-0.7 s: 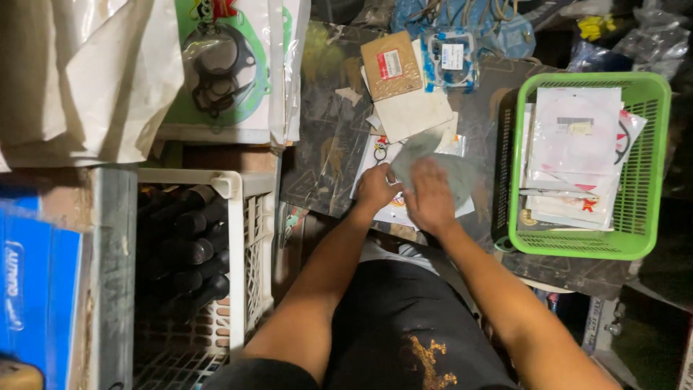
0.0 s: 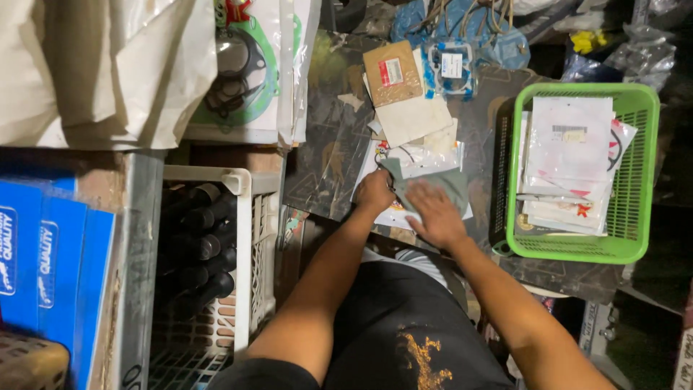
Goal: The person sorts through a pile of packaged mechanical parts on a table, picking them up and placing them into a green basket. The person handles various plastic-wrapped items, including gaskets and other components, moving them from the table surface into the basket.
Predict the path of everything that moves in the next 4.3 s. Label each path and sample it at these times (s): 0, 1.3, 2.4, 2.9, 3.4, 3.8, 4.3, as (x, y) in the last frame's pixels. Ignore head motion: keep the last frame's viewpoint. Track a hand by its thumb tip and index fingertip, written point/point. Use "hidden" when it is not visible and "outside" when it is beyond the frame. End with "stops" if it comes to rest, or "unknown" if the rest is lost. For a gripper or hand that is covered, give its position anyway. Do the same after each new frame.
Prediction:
grey-green wiping cloth: (431, 188) (464, 181) (434, 172) (445, 160) (434, 138) (412, 166) (455, 200)
black gasket in white packet with red logos: (428, 179) (429, 190) (413, 171) (427, 160) (433, 155) (429, 160) (424, 159)
left hand: (394, 191)/(390, 186) (403, 189)/(394, 186) (371, 155)/(386, 170) (402, 184)/(397, 187) (406, 183)/(401, 179) (407, 184)/(400, 178) (389, 164)/(385, 163)
right hand: (405, 219)/(405, 192) (459, 182)/(469, 167) (429, 191)/(435, 172) (415, 182)/(436, 159) (411, 165)/(426, 138) (416, 194)/(414, 170) (468, 176)/(481, 170)

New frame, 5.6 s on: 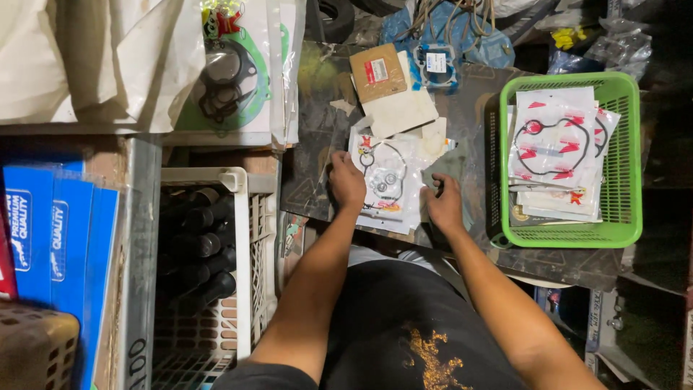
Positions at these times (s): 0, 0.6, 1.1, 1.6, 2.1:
grey-green wiping cloth: (446, 182) (458, 185) (416, 181) (418, 186) (431, 164)
clear packet with black gasket and small seals: (384, 178) (413, 177) (420, 175) stops
left hand: (345, 156)/(347, 157) (391, 176)/(381, 171) (391, 183)/(385, 179) (393, 183)/(388, 181) (398, 183)/(388, 182)
right hand: (425, 189)/(435, 175) (468, 194)/(468, 185) (400, 203)/(402, 176) (400, 205)/(394, 179) (404, 182)/(423, 155)

